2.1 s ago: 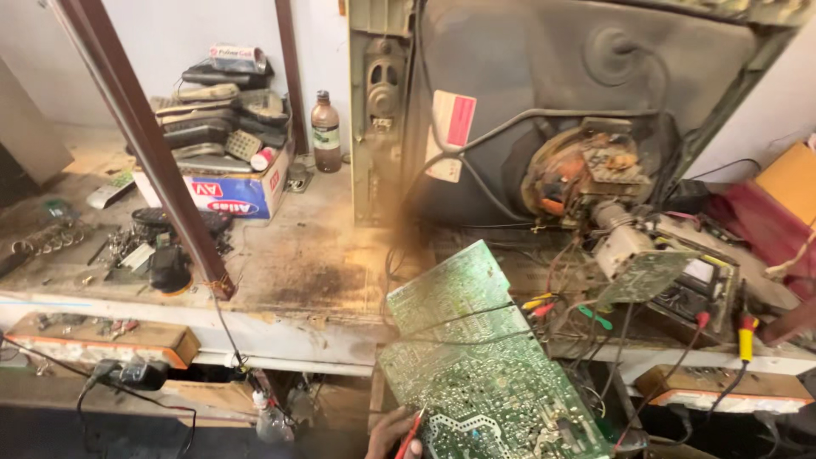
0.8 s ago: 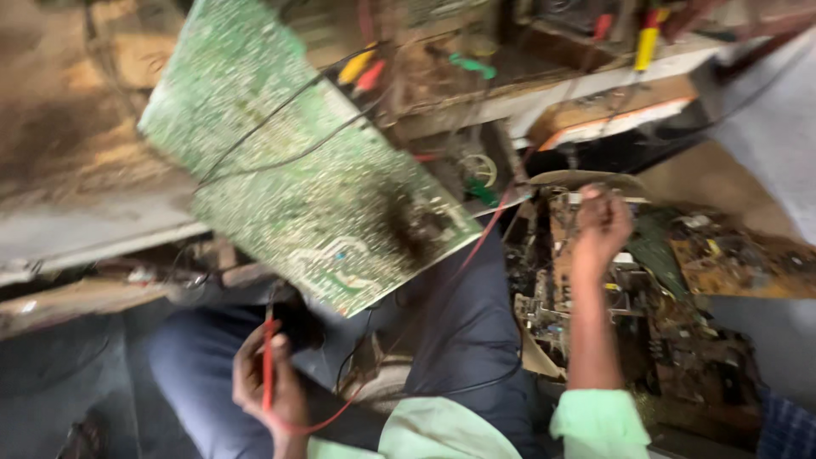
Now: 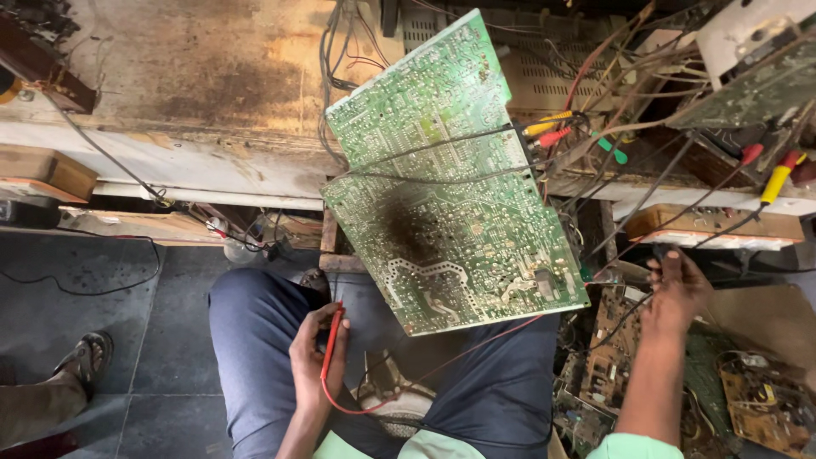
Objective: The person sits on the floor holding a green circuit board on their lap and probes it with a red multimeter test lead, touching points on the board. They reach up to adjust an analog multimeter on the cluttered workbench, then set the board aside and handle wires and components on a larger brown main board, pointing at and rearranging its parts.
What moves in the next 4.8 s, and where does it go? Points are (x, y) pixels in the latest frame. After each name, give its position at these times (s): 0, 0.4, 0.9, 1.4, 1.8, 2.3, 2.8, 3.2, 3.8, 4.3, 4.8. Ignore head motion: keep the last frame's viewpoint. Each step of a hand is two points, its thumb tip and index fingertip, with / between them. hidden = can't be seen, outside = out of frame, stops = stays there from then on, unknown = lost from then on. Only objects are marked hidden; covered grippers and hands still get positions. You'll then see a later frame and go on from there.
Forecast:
TV circuit board, green and brown sides: (449, 198) (449, 198) (449, 198) (472, 217) (471, 219) (473, 213) (471, 215) (480, 207) (480, 207) (472, 194) (478, 202)
red multimeter test probe: (331, 342) (360, 328) hidden hidden hidden hidden hidden hidden hidden hidden hidden
black multimeter test lead: (663, 265) (662, 309) stops
AV cable with red and yellow plugs: (546, 131) (546, 131) (562, 146) (559, 145) (558, 143) (546, 148) (534, 152) (356, 178) hidden hidden hidden
left hand: (346, 323)/(337, 308) (303, 288)/(307, 262) (604, 127)/(609, 111) (593, 139)/(600, 121) (589, 137)/(579, 126) (587, 130)/(580, 119) (621, 127)/(576, 115) (443, 222)/(442, 193) (323, 204)/(316, 164) (504, 22)/outside outside
right hand: (672, 251)/(669, 251) (588, 302)/(601, 282) (545, 318)/(580, 292) (545, 316)/(573, 294) (543, 318)/(574, 292) (542, 313)/(571, 288) (543, 317)/(572, 292) (525, 347)/(528, 333) (446, 355)/(446, 335) (528, 318)/(457, 332) (539, 336)/(496, 325)

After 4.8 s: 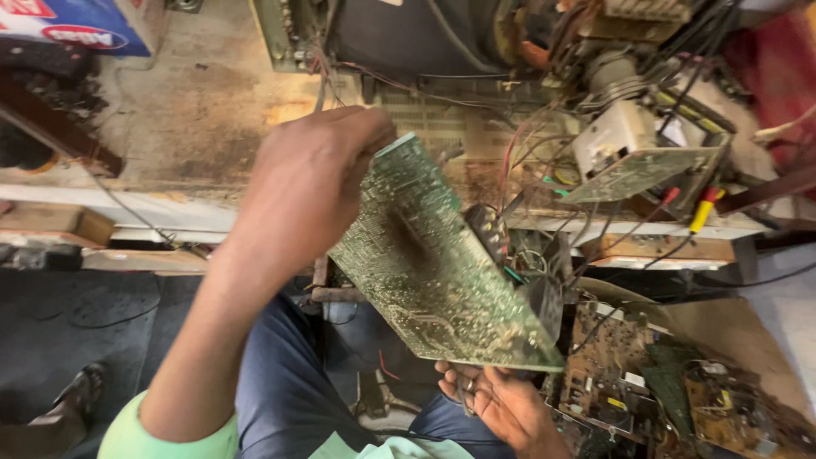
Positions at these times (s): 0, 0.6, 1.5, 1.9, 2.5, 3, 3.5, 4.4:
TV circuit board, green and brown sides: (433, 255) (454, 321) (395, 223) (394, 211) (406, 215) (421, 225) stops
left hand: (361, 158)/(381, 136) (300, 282)/(308, 288) (295, 324)/(296, 303) (301, 304)/(302, 284) (319, 301)/(319, 290) (352, 305)/(358, 292) (422, 280)/(415, 251) (434, 276)/(428, 242)
right hand: (490, 356)/(458, 348) (568, 334)/(562, 303) (493, 212)/(495, 168) (504, 194)/(511, 174) (516, 211)/(510, 181) (541, 218)/(528, 200) (524, 230)/(515, 210) (518, 232)/(512, 206)

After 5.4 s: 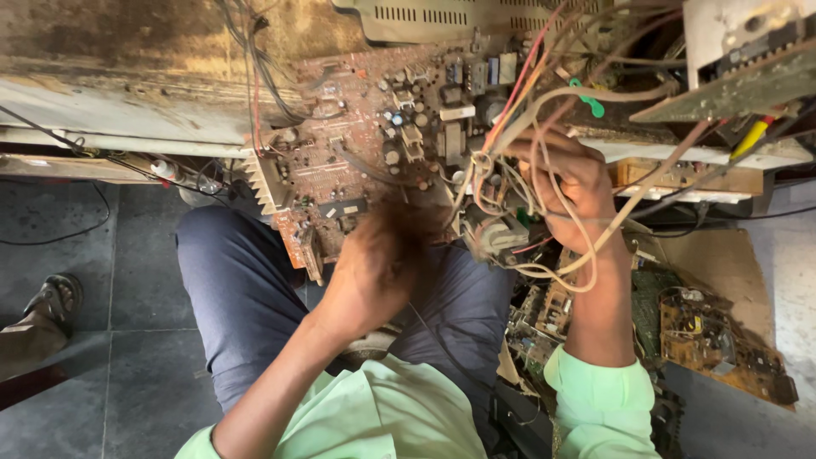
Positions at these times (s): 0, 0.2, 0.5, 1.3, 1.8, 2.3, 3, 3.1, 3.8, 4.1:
TV circuit board, green and brown sides: (402, 153) (398, 150) (398, 150) (398, 150) (398, 150) (386, 153) (385, 164) (380, 166) (374, 187) (383, 191)
left hand: (416, 256)/(424, 228) (390, 246)/(403, 212) (360, 198)/(365, 184) (364, 246)/(359, 218) (336, 254)/(334, 243) (327, 257)/(324, 245) (321, 264)/(321, 257) (316, 264)/(318, 257) (355, 295)/(358, 284) (431, 286)/(448, 237)
right hand: (525, 171)/(519, 146) (582, 157)/(583, 146) (618, 163)/(635, 143) (653, 166)/(649, 161) (540, 164)/(536, 141) (535, 168)/(504, 140) (522, 166)/(505, 149) (511, 166)/(498, 153) (502, 176)/(483, 168) (510, 190)/(506, 172)

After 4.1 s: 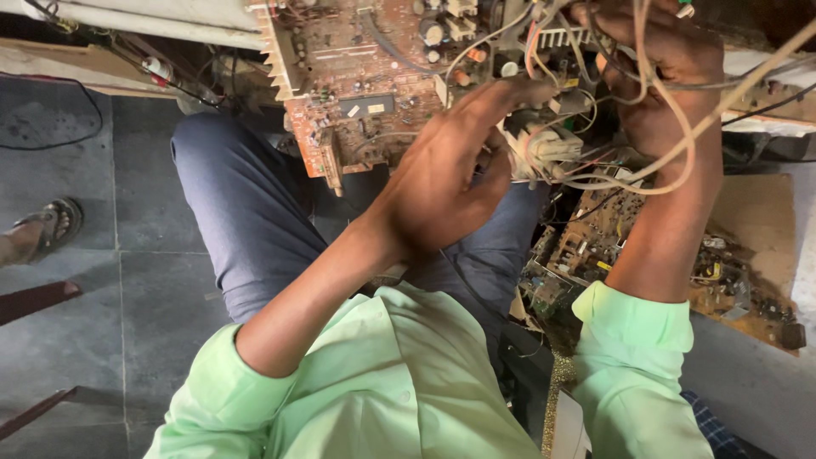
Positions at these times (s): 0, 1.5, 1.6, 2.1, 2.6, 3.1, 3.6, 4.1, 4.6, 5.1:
TV circuit board, green and brown sides: (433, 57) (446, 55) (439, 53) (437, 50) (452, 44) (452, 36) (462, 29) (462, 16) (451, 11) (457, 9)
left hand: (494, 162)/(533, 87) (597, 238)/(633, 157) (590, 241)/(636, 155) (600, 239)/(629, 152) (569, 224)/(593, 154) (535, 156)/(554, 120) (526, 71)/(542, 20) (538, 113)/(544, 57) (522, 93)/(541, 38) (526, 77)/(551, 24)
right hand: (592, 58)/(595, 26) (581, 99)/(601, 46) (572, 116)/(600, 64) (560, 139)/(610, 30) (624, 95)/(633, 52) (634, 66)/(646, 31) (641, 41)/(617, 9) (632, 60)/outside (616, 47)/outside (614, 54)/outside

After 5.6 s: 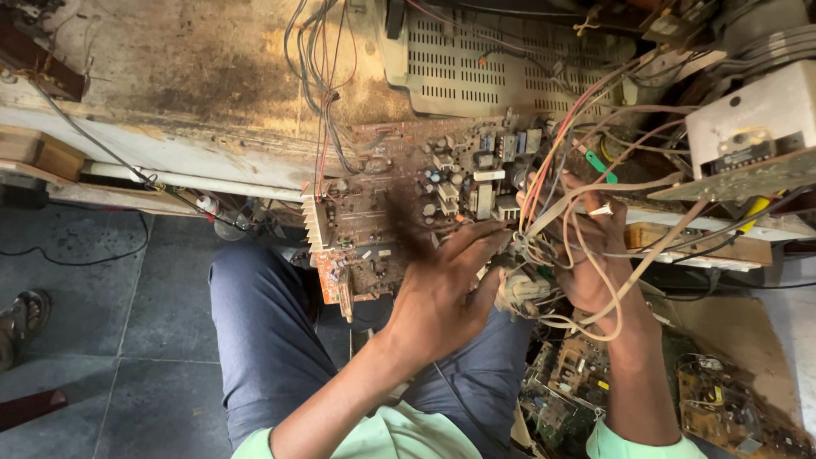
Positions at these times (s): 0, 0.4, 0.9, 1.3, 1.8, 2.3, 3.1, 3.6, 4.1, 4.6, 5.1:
left hand: (497, 273)/(502, 233) (475, 239)/(480, 223) (476, 150)/(489, 108) (472, 131)/(485, 108) (488, 132)/(490, 121) (494, 126)/(492, 132) (487, 130)/(484, 128) (394, 202)/(397, 193) (397, 157)/(400, 151) (420, 132)/(417, 136) (425, 159)/(417, 137)
right hand: (566, 252)/(548, 227) (559, 243)/(542, 212) (629, 285)/(620, 280) (540, 342)/(540, 327) (518, 332)/(513, 315) (520, 330)/(509, 312) (520, 331)/(508, 312) (514, 328)/(500, 308) (512, 330)/(497, 311) (513, 333)/(500, 314) (518, 332)/(505, 314)

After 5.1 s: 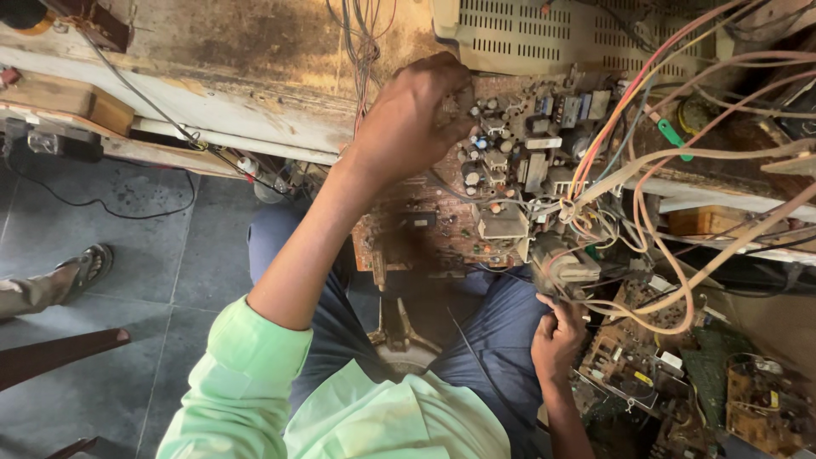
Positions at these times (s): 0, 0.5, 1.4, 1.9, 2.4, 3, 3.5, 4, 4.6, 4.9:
TV circuit board, green and brown sides: (485, 179) (484, 180) (490, 190) (492, 191) (492, 194) (490, 191) (491, 184) (485, 188) stops
left hand: (470, 120)/(463, 94) (466, 126)/(465, 93) (535, 150)/(513, 96) (541, 149)/(522, 88) (534, 142)/(536, 55) (521, 122)/(522, 81) (527, 128)/(520, 67) (525, 146)/(513, 86) (519, 205)/(512, 98) (516, 198)/(510, 104)
right hand: (554, 314)/(542, 294) (556, 314)/(545, 293) (569, 317)/(565, 299) (570, 316)/(566, 301) (572, 315)/(568, 297) (570, 319)/(564, 300) (569, 318)/(555, 302) (564, 320)/(548, 304) stops

